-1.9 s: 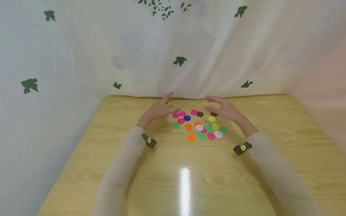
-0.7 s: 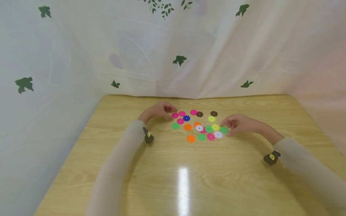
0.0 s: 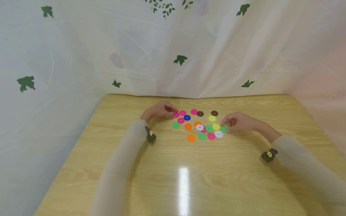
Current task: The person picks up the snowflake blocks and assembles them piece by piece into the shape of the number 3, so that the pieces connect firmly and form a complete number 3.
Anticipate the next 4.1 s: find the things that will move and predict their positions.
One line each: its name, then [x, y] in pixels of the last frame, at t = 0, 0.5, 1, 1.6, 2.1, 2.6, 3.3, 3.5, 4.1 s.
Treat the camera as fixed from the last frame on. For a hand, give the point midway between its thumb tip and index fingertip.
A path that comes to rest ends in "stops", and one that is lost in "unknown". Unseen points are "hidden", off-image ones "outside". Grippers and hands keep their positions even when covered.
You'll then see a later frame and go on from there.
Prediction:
pink snowflake block: [176, 115] [174, 112] [177, 109] [186, 96] [190, 99] [191, 99] stops
green snowflake block: [224, 129] [224, 125] [211, 112] [199, 98] stops
left hand: [177, 114] [174, 112] [178, 109] [186, 96] [190, 98] [191, 98] stops
right hand: [225, 129] [225, 126] [211, 111] [200, 98] stops

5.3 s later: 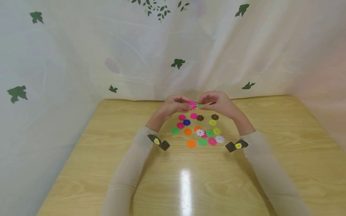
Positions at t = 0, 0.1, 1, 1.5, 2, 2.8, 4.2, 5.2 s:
white snowflake block: [220, 139] [220, 139] [220, 139] [217, 139] [216, 134] [205, 101] [201, 104] [201, 104]
right hand: [200, 105] [202, 103] [220, 137] [218, 139] [217, 132] [206, 99] [202, 102] [202, 102]

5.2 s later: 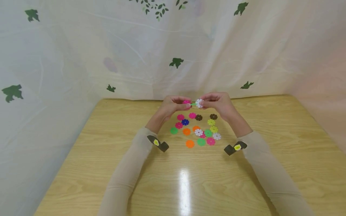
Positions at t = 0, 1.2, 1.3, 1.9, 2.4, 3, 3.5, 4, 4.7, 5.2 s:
pink snowflake block: [187, 103] [186, 101] [186, 102] [187, 103] [187, 103] [188, 105] [187, 104] [186, 108] [185, 116] [182, 113]
green snowflake block: [194, 104] [192, 103] [192, 103] [194, 103] [194, 103] [194, 103] [194, 103] [193, 104] [190, 110] [186, 107]
white snowflake block: [200, 103] [198, 101] [198, 102] [199, 102] [199, 102] [199, 102] [197, 102] [197, 103] [194, 106] [189, 102]
right hand: [201, 101] [200, 100] [200, 100] [201, 100] [200, 100] [200, 101] [198, 100] [198, 101] [196, 102] [201, 112]

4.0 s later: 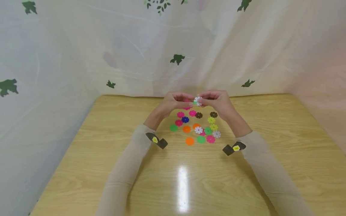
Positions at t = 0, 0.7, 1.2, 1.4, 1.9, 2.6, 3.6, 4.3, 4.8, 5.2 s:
pink snowflake block: [187, 106] [185, 113] [183, 111] [183, 110] [181, 108] [182, 110] stops
green snowflake block: [194, 102] [191, 108] [187, 105] [186, 103] [185, 102] [186, 105] stops
white snowflake block: [198, 101] [195, 104] [190, 100] [189, 98] [188, 98] [190, 100] [190, 99] [191, 100] stops
pink snowflake block: [210, 139] [210, 139] [210, 139] [210, 139] [210, 139] [209, 138] [203, 102] [200, 99] stops
left hand: [193, 102] [194, 103] [188, 99] [187, 98] [186, 97] [190, 99] [190, 99] [191, 99] [193, 101] [193, 101]
right hand: [198, 99] [197, 100] [202, 110] [207, 123] [212, 138] [210, 139] [204, 102] stops

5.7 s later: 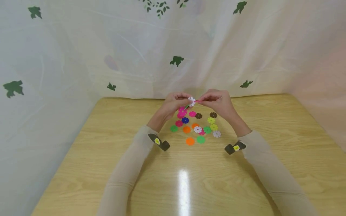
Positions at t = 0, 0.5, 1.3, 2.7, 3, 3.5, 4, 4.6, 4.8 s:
white snowflake block: [192, 102] [191, 102] [190, 103] [189, 101] [187, 100] [187, 100] [187, 100] [186, 97] [185, 96]
white snowflake block: [217, 134] [217, 134] [217, 134] [208, 108] [204, 99] [200, 102] [199, 102] [199, 98] [199, 98]
right hand: [200, 102] [199, 102] [211, 121] [207, 106] [205, 98] [202, 99] [200, 99] stops

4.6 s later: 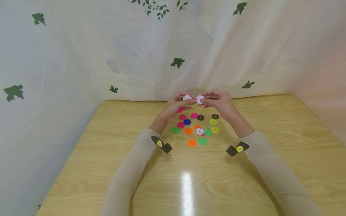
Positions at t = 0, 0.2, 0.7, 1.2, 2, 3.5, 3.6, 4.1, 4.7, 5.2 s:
pink snowflake block: [181, 110] [181, 109] [181, 108] [182, 107] [188, 122] [184, 123] [184, 122] [185, 122] [185, 123] [181, 120]
green snowflake block: hidden hidden hidden hidden [188, 115] [184, 117] [184, 116] [184, 116] [184, 117] [181, 114]
white snowflake block: [187, 98] [187, 98] [187, 97] [187, 95] [189, 110] [183, 111] stops
pink snowflake block: [194, 100] [194, 99] [194, 98] [194, 96] [194, 106] [187, 106] stops
white snowflake block: [200, 100] [200, 99] [200, 99] [200, 96] [199, 101] [192, 102] stops
right hand: [202, 98] [201, 98] [202, 98] [202, 95] [201, 99] [198, 125] [197, 130] [192, 142] stops

